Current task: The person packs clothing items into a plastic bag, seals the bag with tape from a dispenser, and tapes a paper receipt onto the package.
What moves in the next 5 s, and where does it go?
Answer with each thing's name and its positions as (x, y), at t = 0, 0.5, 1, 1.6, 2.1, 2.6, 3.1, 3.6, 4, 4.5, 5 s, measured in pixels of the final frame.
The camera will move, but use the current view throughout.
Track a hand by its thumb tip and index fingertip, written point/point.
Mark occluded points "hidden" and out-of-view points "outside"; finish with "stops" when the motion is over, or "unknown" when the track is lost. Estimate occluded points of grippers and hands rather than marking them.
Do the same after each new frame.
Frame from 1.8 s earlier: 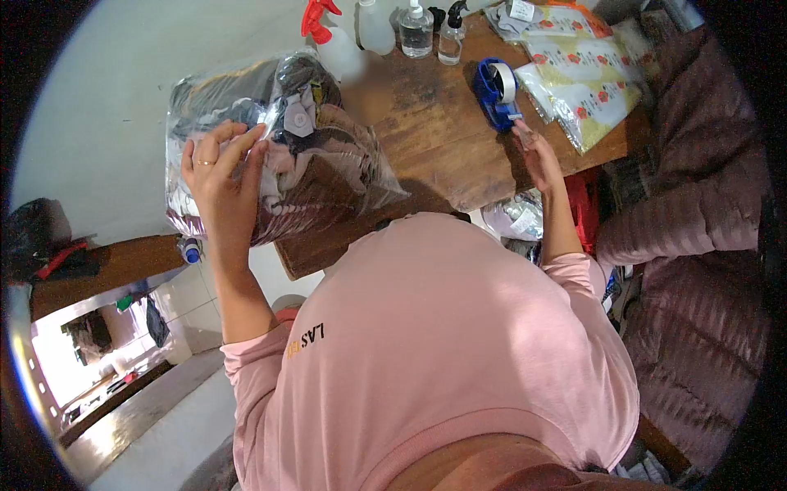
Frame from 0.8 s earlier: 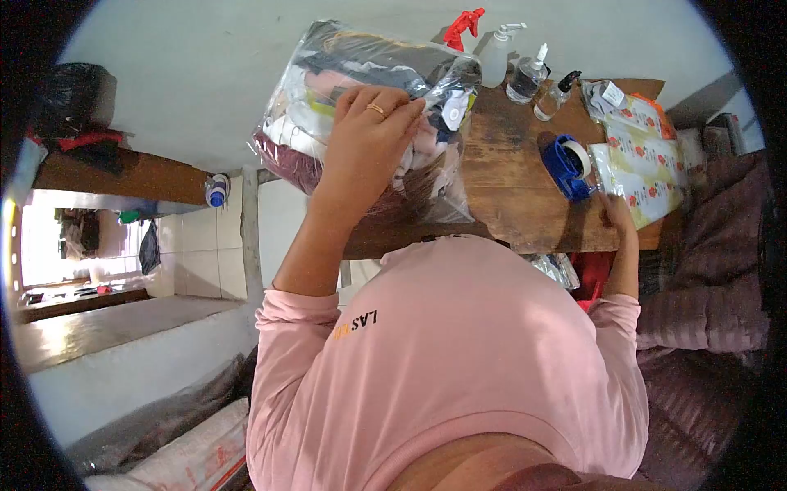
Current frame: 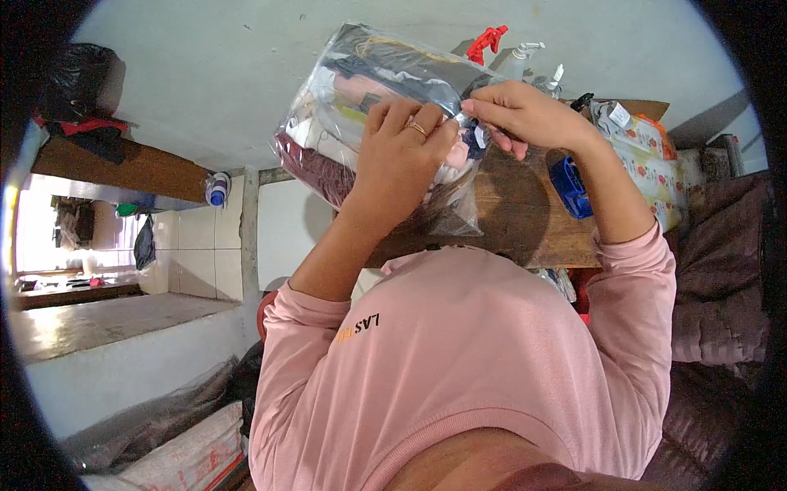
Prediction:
left hand: (440, 144)/(447, 128) (449, 133)/(448, 126) (446, 134)/(450, 125) (558, 212)/(557, 195) (562, 217)/(560, 204) (569, 215)/(557, 212) (580, 197)/(568, 199) (435, 116)/(420, 119) (361, 112)/(326, 117) (567, 208)/(567, 196) (564, 220)/(562, 208)
right hand: (465, 105)/(490, 130) (482, 115)/(507, 138) (536, 177)/(544, 182) (579, 207)/(573, 213) (578, 216)/(574, 224) (568, 246)/(560, 254) (576, 234)/(572, 238) (486, 176)/(482, 145) (470, 178)/(491, 179) (575, 215)/(571, 218) (586, 210)/(585, 217)

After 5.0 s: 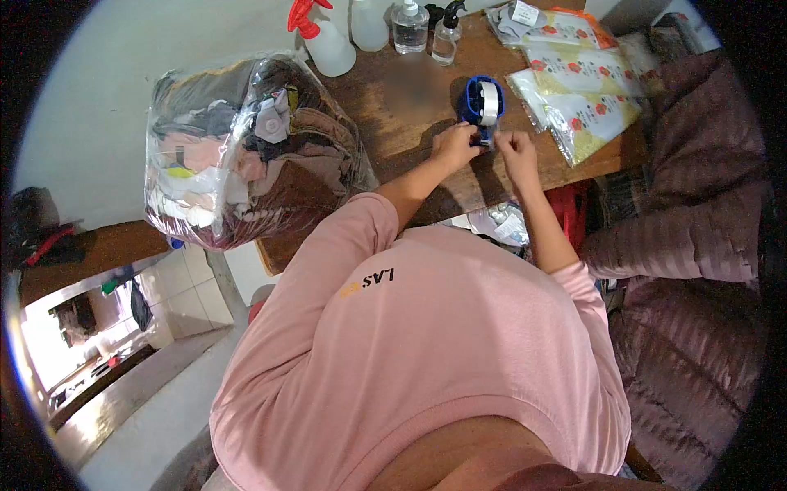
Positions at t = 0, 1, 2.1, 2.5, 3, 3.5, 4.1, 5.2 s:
clear plastic bag of folded clothes: (252, 150) (252, 150) (246, 135) (246, 135) (228, 149) (244, 149) stops
white paper receipt: (525, 14) (525, 14) hidden hidden hidden (523, 11) (518, 18) (418, 166)
left hand: (479, 152)/(474, 139) (486, 143)/(480, 146) (166, 246)/(179, 257) (175, 235)/(188, 248) (186, 252)/(187, 250) (144, 263)/(125, 233) (248, 234)/(212, 194) (385, 176)/(389, 167)
right hand: (496, 134)/(499, 143) (489, 178)/(492, 188) (150, 217)/(149, 181) (160, 211)/(162, 175) (182, 183)/(174, 165) (521, 5)/(520, 6) (519, 8)/(523, 7) (492, 126)/(502, 130)

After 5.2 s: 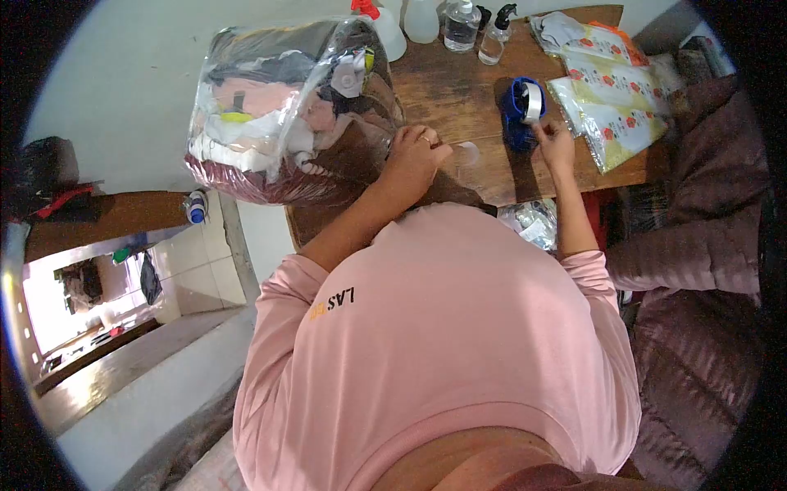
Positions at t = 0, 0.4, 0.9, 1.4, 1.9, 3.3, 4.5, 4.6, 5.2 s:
white paper receipt: (462, 155) (456, 147) (472, 153) (479, 165) (454, 144) (481, 163) (469, 129) (472, 126) (464, 118)
left hand: (438, 155)/(444, 146) (450, 159)/(447, 144) (465, 154)/(469, 145) (471, 160)/(471, 151) (445, 143)/(442, 135) (470, 171)/(477, 176) (461, 128)/(473, 127) (463, 124)/(474, 122) (453, 114)/(465, 110)
right hand: (536, 124)/(544, 130) (536, 141)/(536, 143) (535, 157)/(540, 166) (489, 160)/(495, 122) (497, 140)/(498, 128) (504, 135)/(519, 104) (541, 161)/(539, 168) (538, 162)/(538, 172) (527, 155)/(515, 162)

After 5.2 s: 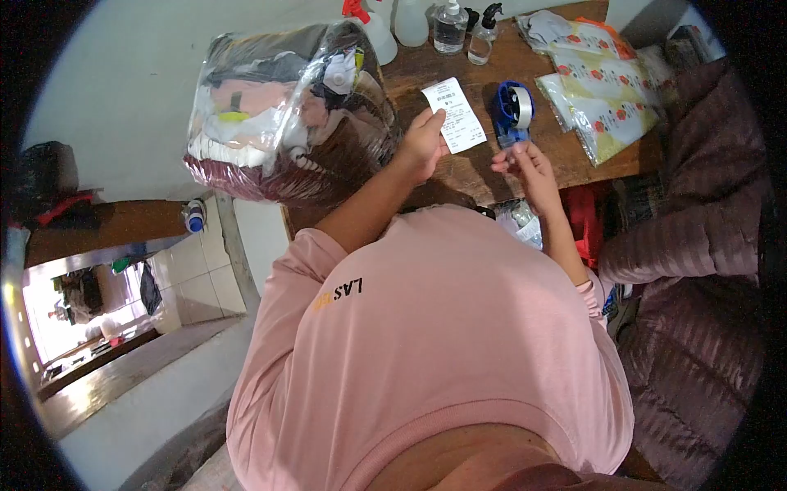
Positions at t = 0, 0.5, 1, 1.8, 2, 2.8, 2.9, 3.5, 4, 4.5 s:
clear plastic bag of folded clothes: (293, 113) (293, 113) (293, 113) (302, 104) (299, 105) (316, 101) (320, 98) (309, 107) (322, 136) (322, 140)
white paper receipt: (455, 115) (463, 112) (414, 104) (255, 144) (260, 142) (268, 141) (268, 141) (258, 125) (244, 78) (239, 85)
left hand: (443, 110)/(455, 106) (444, 107)/(461, 106) (324, 142)/(328, 133) (229, 200)/(244, 201) (230, 199)/(245, 200) (233, 203)/(236, 185) (225, 199)/(233, 184) (205, 188)/(232, 155) (233, 155)/(237, 153) (249, 172)/(239, 163)
right hand: (516, 146)/(506, 154) (478, 149)/(475, 158) (452, 110)/(481, 121) (211, 127)/(222, 95) (213, 126)/(224, 91) (267, 8)/outside outside (355, 94)/(378, 57) (343, 79)/(359, 86) (249, 138)/(241, 104)

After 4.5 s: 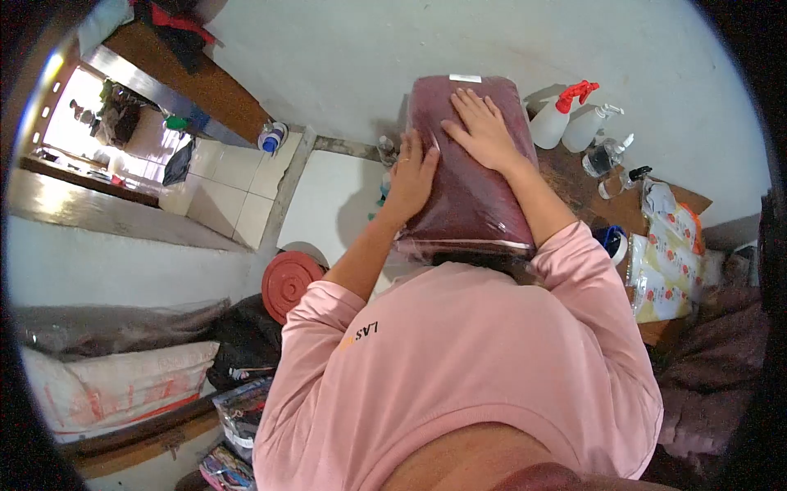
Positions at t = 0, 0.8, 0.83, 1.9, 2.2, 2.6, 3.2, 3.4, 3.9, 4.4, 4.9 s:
clear plastic bag of folded clothes: (467, 169) (479, 174) (476, 174) (493, 192) (493, 196) (489, 193) (490, 193) (491, 193) (491, 198) (491, 193) (490, 191)
white paper receipt: (465, 79) (471, 78) (473, 79) (487, 94) (487, 96) hidden hidden hidden hidden hidden hidden
left hand: (432, 154)/(413, 136) (447, 192)/(423, 146) (449, 192)/(426, 146) (443, 267)/(440, 242) (446, 277)/(436, 251) (440, 286)/(426, 254) (430, 287)/(420, 278) (430, 296)/(422, 289) (457, 313)/(478, 306) (471, 288)/(467, 283) (469, 289)/(463, 286)
right hand: (447, 127)/(457, 96) (596, 190)/(601, 176) (606, 208)/(611, 197) (605, 273)/(605, 273) (601, 297)/(598, 302) (599, 290)/(595, 300) (502, 315)/(494, 307) (463, 296)/(456, 284) (506, 313)/(503, 326) (476, 312)/(471, 317) (484, 308)/(492, 295)

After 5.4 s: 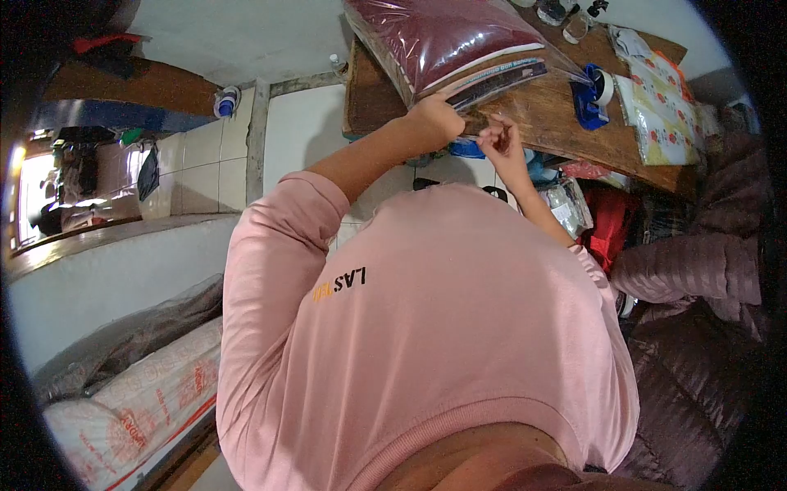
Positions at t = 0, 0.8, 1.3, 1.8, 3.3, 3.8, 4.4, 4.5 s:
clear plastic bag of folded clothes: (448, 47) (446, 43) (445, 43) (445, 39) (453, 31) (447, 40) (444, 37) (443, 34)
left hand: (449, 134)/(444, 132) (457, 131)/(452, 128) (458, 141)/(451, 136) (437, 117)/(440, 112) (498, 124)/(500, 97) (463, 124)/(464, 122) (500, 54)/(502, 12) (499, 58)/(505, 15)
right hand: (477, 143)/(490, 118) (474, 150)/(480, 156) (469, 142)/(478, 142) (477, 124)/(492, 123) (464, 161)/(467, 151) (494, 144)/(499, 140) (495, 107)/(503, 105) (491, 100)/(500, 99)

